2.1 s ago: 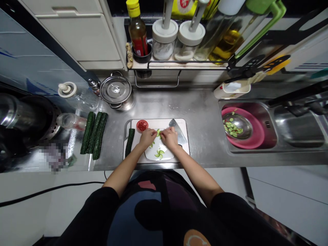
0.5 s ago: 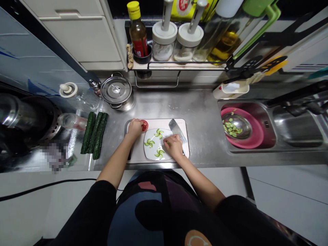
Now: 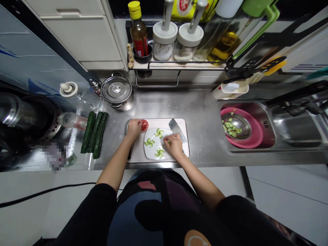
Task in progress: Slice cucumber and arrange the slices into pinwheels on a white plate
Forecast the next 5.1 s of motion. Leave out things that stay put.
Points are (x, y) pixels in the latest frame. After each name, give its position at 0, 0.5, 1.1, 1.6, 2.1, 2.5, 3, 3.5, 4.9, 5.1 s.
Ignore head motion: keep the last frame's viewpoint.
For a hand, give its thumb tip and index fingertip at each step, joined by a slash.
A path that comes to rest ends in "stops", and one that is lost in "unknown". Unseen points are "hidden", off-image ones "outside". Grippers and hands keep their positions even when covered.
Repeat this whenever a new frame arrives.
small red chili piece: hidden (163, 144) (168, 151) (169, 142) (170, 141) (170, 141) (170, 141) hidden hidden hidden
small red chili piece: hidden hidden hidden hidden hidden hidden hidden hidden (146, 126) (157, 140)
left hand: (140, 123)/(143, 124) (164, 147)/(163, 147) (168, 152)/(168, 154) (167, 144)/(167, 143) (167, 142)/(168, 141) (167, 142)/(169, 142) (167, 142)/(169, 142) (164, 139)/(165, 137) (145, 128)/(146, 128) (156, 140)/(156, 140)
right hand: (165, 140)/(163, 141) (164, 146)/(161, 145) (170, 152)/(168, 152) (172, 144)/(170, 145) (172, 143)/(170, 144) (171, 143)/(170, 144) (171, 144)/(170, 143) (173, 144)/(171, 142) (162, 140)/(159, 140) (162, 142)/(159, 141)

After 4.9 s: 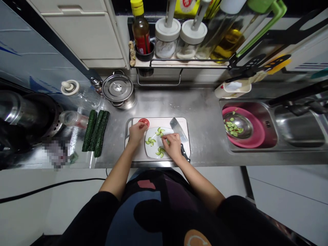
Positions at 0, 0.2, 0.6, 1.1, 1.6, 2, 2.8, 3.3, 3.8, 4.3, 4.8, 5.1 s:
small red chili piece: (147, 125) (158, 139) (161, 149) (161, 151) (161, 151) (161, 151) (161, 150) (161, 150) (161, 150) (161, 150) hidden hidden
left hand: (146, 127)/(147, 127) (157, 139)/(157, 139) (161, 151)/(161, 152) (160, 152)/(160, 152) (159, 152)/(160, 152) (159, 152)/(160, 152) (159, 152)/(160, 152) stops
right hand: (163, 139)/(160, 139) (164, 140)/(160, 140) (162, 151)/(161, 152) (164, 151)/(163, 153) (163, 151)/(163, 154) (163, 151)/(163, 154) (163, 151)/(162, 153) (163, 152)/(161, 153) (163, 152)/(161, 154) (163, 152)/(161, 154) (164, 152)/(162, 153) (165, 148)/(163, 149)

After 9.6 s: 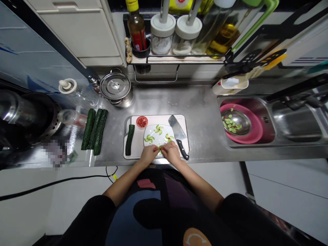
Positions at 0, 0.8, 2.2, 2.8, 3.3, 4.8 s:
left hand: (158, 151)/(159, 151) (156, 150)/(158, 149) (157, 151)/(159, 149) (157, 151)/(159, 149) (157, 151)/(160, 149) (136, 125)/(138, 124)
right hand: (162, 150)/(160, 150) (161, 149)/(160, 149) (163, 145)/(163, 147) (161, 149)/(161, 151) (161, 149)/(160, 151) (167, 143)/(165, 146)

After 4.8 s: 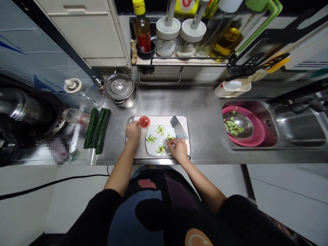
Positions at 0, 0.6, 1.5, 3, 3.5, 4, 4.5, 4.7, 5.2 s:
left hand: (138, 125)/(140, 124) (142, 123)/(141, 123) (156, 134)/(153, 136) (150, 140)/(151, 142) (150, 141)/(150, 141) (150, 141)/(150, 141) (150, 140)/(150, 141) (150, 140)/(150, 141) (149, 143)/(151, 143)
right hand: (169, 143)/(167, 146) (171, 143)/(169, 145) (154, 134)/(152, 135) (154, 139)/(153, 141) (154, 139)/(153, 141) (154, 139)/(152, 140) (154, 139)/(153, 141) (154, 139)/(153, 141) (157, 138)/(156, 140)

